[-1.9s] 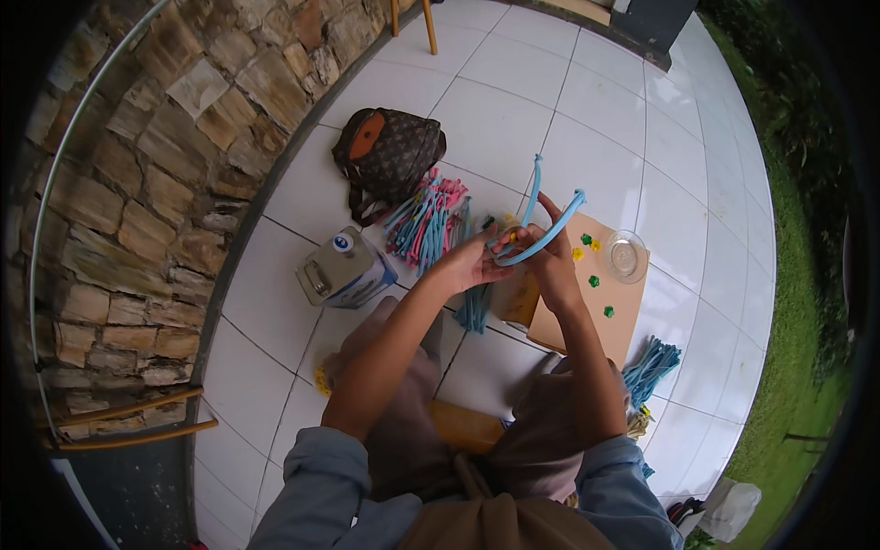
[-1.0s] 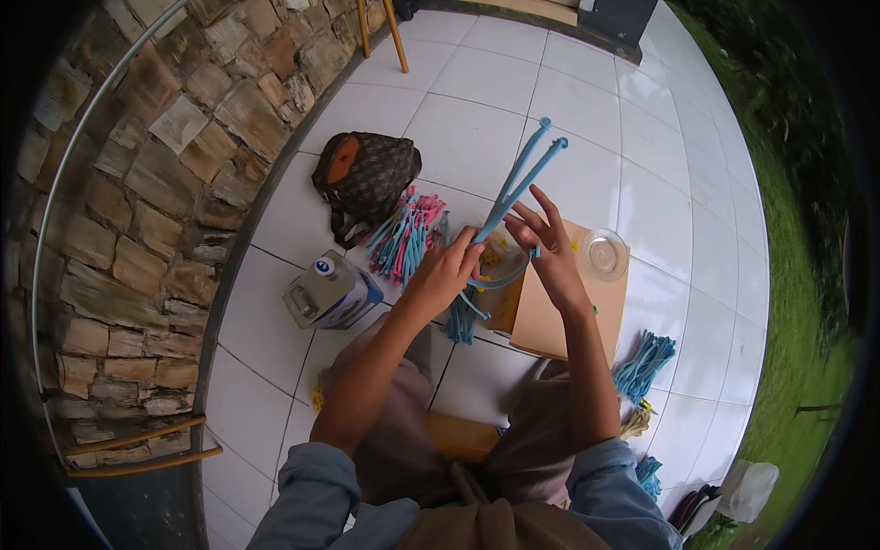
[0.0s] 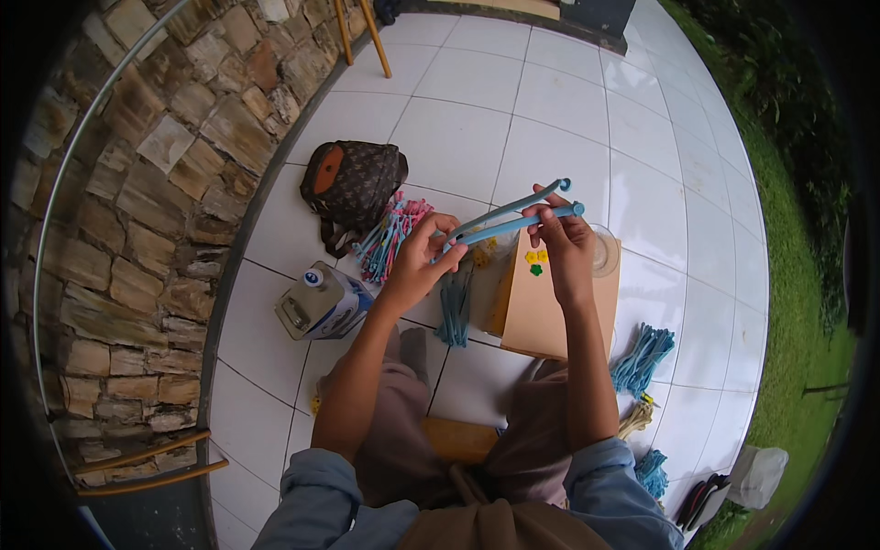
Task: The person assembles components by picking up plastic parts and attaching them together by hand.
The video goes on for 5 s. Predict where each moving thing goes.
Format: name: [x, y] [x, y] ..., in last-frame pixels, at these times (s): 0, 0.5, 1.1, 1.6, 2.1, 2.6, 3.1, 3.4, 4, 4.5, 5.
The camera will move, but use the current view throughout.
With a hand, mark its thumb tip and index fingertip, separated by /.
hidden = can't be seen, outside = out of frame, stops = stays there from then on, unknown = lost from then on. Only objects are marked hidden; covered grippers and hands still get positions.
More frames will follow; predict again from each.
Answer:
light blue plastic sandal strap: [474, 234] [442, 240] [492, 237] [532, 243] [525, 247] [493, 243] [456, 243] [456, 234] [482, 228] [504, 227] [505, 226]
green plastic flower: hidden hidden hidden [576, 308] [569, 274] [537, 260] [499, 245] [500, 245] [520, 228] [504, 225] [501, 225]
left hand: [464, 244]/[456, 240] [434, 219]/[449, 217] [492, 224]/[496, 239] [536, 236]/[531, 251] [554, 259]/[528, 256] [521, 252]/[497, 243] [487, 243]/[465, 242] [480, 229]/[464, 243] [481, 227]/[485, 249] [492, 238]/[486, 245] [494, 239]/[487, 244]
right hand: [543, 210]/[534, 193] [547, 210]/[536, 192] [545, 293]/[547, 270] [573, 309]/[581, 288] [562, 281]/[582, 253] [536, 271]/[543, 253] [511, 272]/[504, 248] [508, 252]/[519, 239] [531, 230]/[547, 217] [518, 229]/[541, 220] [515, 227]/[541, 221]

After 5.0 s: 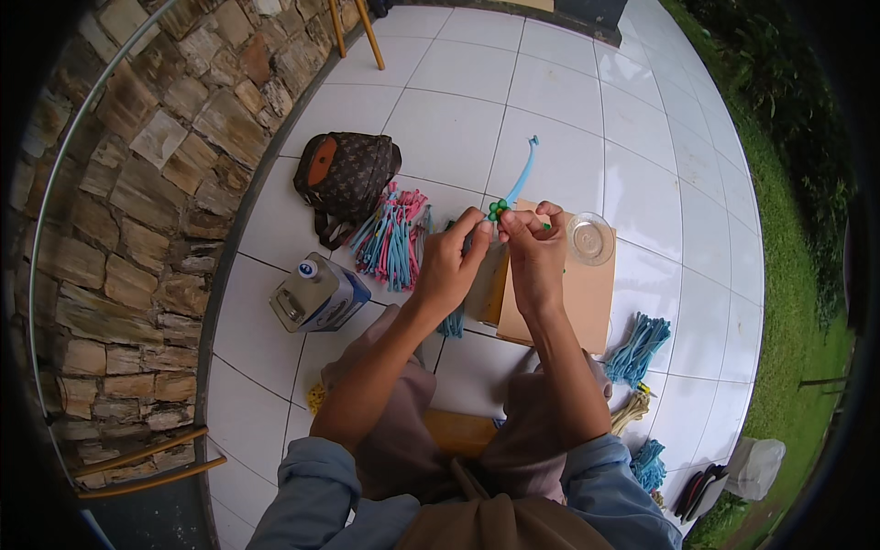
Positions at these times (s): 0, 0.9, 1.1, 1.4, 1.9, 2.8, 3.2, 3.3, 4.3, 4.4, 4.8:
light blue plastic sandal strap: [500, 212] [493, 208] [501, 208] [494, 213] [462, 229] [385, 232] [392, 242] [392, 242] hidden hidden hidden
green plastic flower: [496, 210] [487, 211] [492, 212] [488, 214] [480, 213] [393, 237] hidden hidden hidden hidden hidden
light blue plastic sandal strap: hidden hidden hidden hidden hidden hidden hidden hidden [470, 224] [483, 221] [520, 230]
left hand: [489, 226]/[482, 231] [478, 225]/[475, 233] [481, 223]/[476, 231] [481, 225]/[477, 234] [440, 238]/[450, 228] [385, 213]/[384, 196] [422, 226]/[413, 219] [437, 251]/[430, 244] [467, 214]/[466, 206] [481, 220]/[478, 209] [518, 230]/[516, 227]
right hand: [510, 213]/[536, 208] [498, 216]/[520, 194] [497, 212]/[529, 187] [493, 206]/[539, 179] [493, 201]/[525, 181] [388, 249]/[396, 223] [464, 276]/[464, 269] [465, 287]/[465, 280] [491, 213]/[501, 192] [496, 216]/[503, 189] [551, 234]/[570, 201]

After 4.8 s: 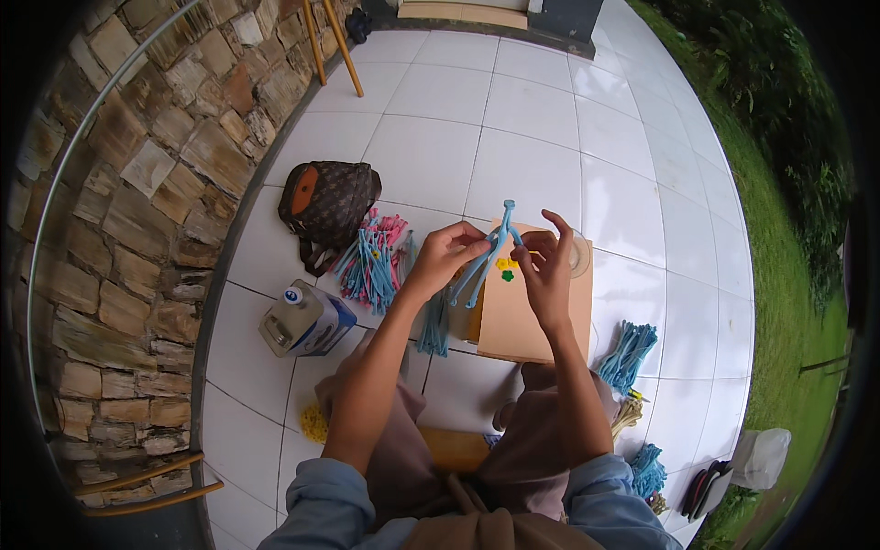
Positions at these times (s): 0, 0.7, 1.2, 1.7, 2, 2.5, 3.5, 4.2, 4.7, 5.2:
light blue plastic sandal strap: [492, 247] [491, 247] [479, 248] [471, 246] [471, 252] [479, 234] [460, 246] [449, 252] [455, 236] [465, 246]
left hand: [490, 248]/[489, 245] [480, 243]/[477, 240] [472, 243]/[465, 241] [438, 219]/[434, 218] [431, 217]/[429, 214] [458, 242]/[448, 211] [449, 258]/[443, 242] [445, 231]/[466, 247] [459, 251]/[449, 230] [463, 258]/[453, 248]
right hand: [523, 250]/[540, 216] [498, 247]/[523, 213] [486, 240]/[512, 209] [486, 248]/[506, 212] [504, 258]/[508, 220] [497, 246]/[505, 213] [529, 249]/[526, 223] [566, 221]/[572, 202] [523, 226]/[540, 195] [543, 218]/[542, 208]

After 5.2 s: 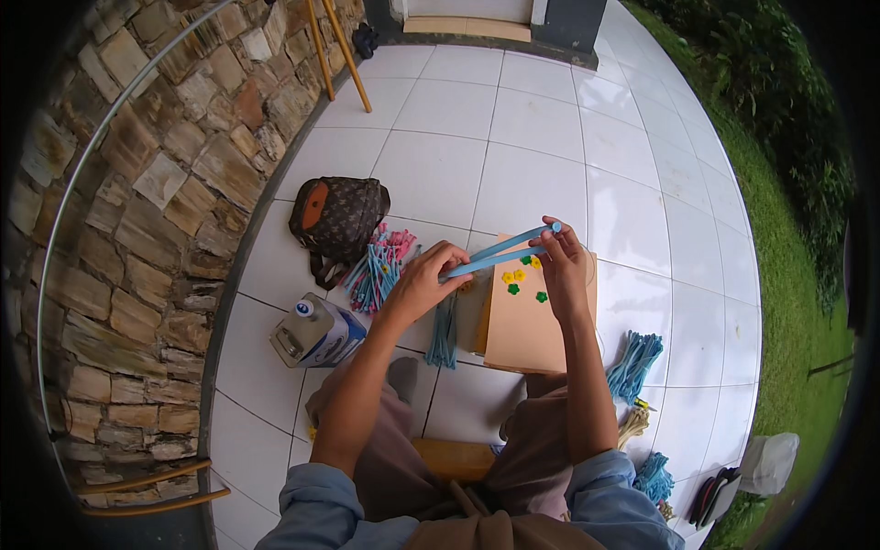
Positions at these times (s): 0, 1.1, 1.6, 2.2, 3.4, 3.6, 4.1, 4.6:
light blue plastic sandal strap: [470, 263] [478, 262] [467, 249] [457, 255] [478, 259] [477, 260] [477, 245] [497, 247]
yellow plastic flower: [507, 278] [507, 278] [507, 278] [508, 279] [511, 262] [509, 262] [533, 245] [510, 245]
left hand: [468, 274]/[459, 264] [490, 264]/[470, 259] [472, 246]/[455, 253] [470, 243]/[456, 257] [505, 258]/[479, 259] [502, 260]/[478, 259] [486, 239]/[473, 250] [499, 256]/[483, 263]
right hand: [545, 234]/[544, 224] [580, 250]/[603, 231] [575, 261]/[576, 265] [508, 289]/[512, 262] [514, 277]/[523, 248] [514, 279]/[515, 261] [537, 251]/[565, 235] [521, 246]/[545, 242]

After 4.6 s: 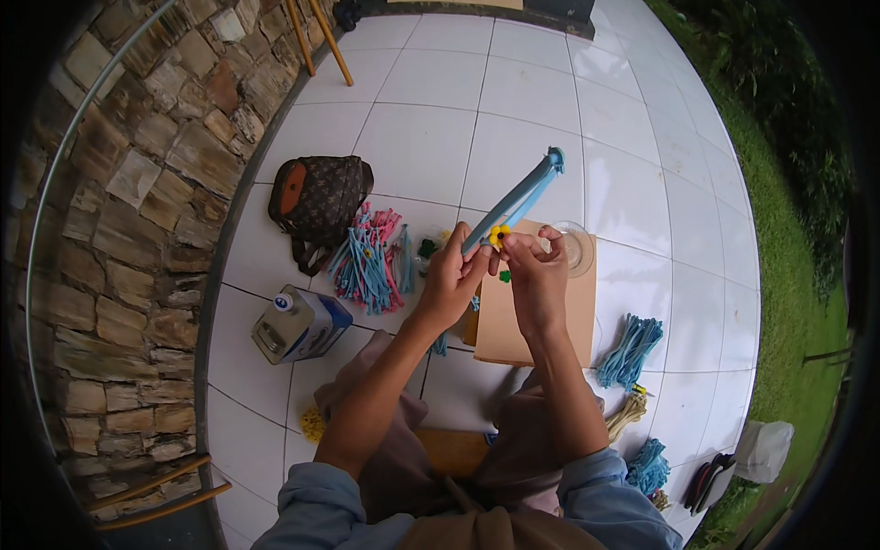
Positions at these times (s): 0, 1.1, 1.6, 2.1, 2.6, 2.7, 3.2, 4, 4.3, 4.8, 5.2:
light blue plastic sandal strap: [484, 236] [476, 240] [483, 242] [478, 236] [495, 251] [502, 256] [482, 238] [477, 238] [488, 243] [479, 257] [430, 278]
left hand: [487, 246]/[469, 255] [478, 254]/[466, 257] [486, 256]/[476, 254] [485, 251]/[477, 252] [491, 267]/[484, 252] [495, 268]/[488, 255] [490, 254]/[474, 248] [485, 248]/[469, 249] [495, 255]/[479, 243] [490, 280]/[487, 241] [419, 230]/[411, 213]
right hand: [511, 237]/[540, 230] [490, 243]/[524, 226] [488, 240]/[549, 203] [498, 240]/[550, 195] [501, 239]/[553, 209] [502, 239]/[553, 210] [502, 240]/[545, 198] [514, 233]/[546, 199] [504, 240]/[553, 199] [489, 250]/[531, 198] [450, 278]/[454, 220]

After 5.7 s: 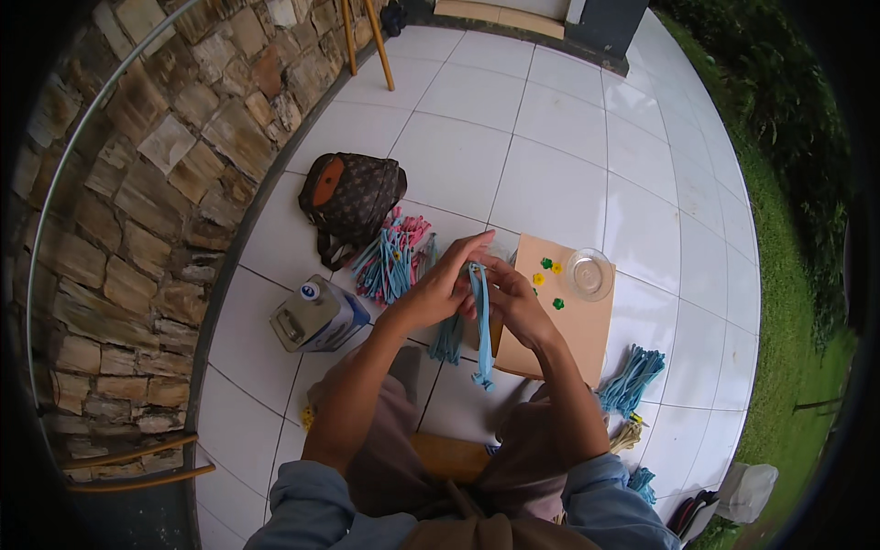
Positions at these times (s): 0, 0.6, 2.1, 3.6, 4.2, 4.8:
light blue plastic sandal strap: [478, 289] [489, 258] [480, 250] [484, 257] [513, 266] [523, 263]
green plastic flower: [532, 292] [532, 292] [532, 292] [521, 270] [542, 264] [529, 258]
left hand: [468, 279]/[490, 235] [480, 270]/[475, 258] [483, 232]/[480, 257] [512, 267]/[484, 261] [513, 257]/[505, 286] [515, 261]/[528, 279]
right hand: [482, 290]/[473, 256] [536, 249]/[533, 234] [530, 298]/[535, 282] [528, 283]/[533, 271] [545, 269]/[570, 250] [535, 264]/[569, 253]

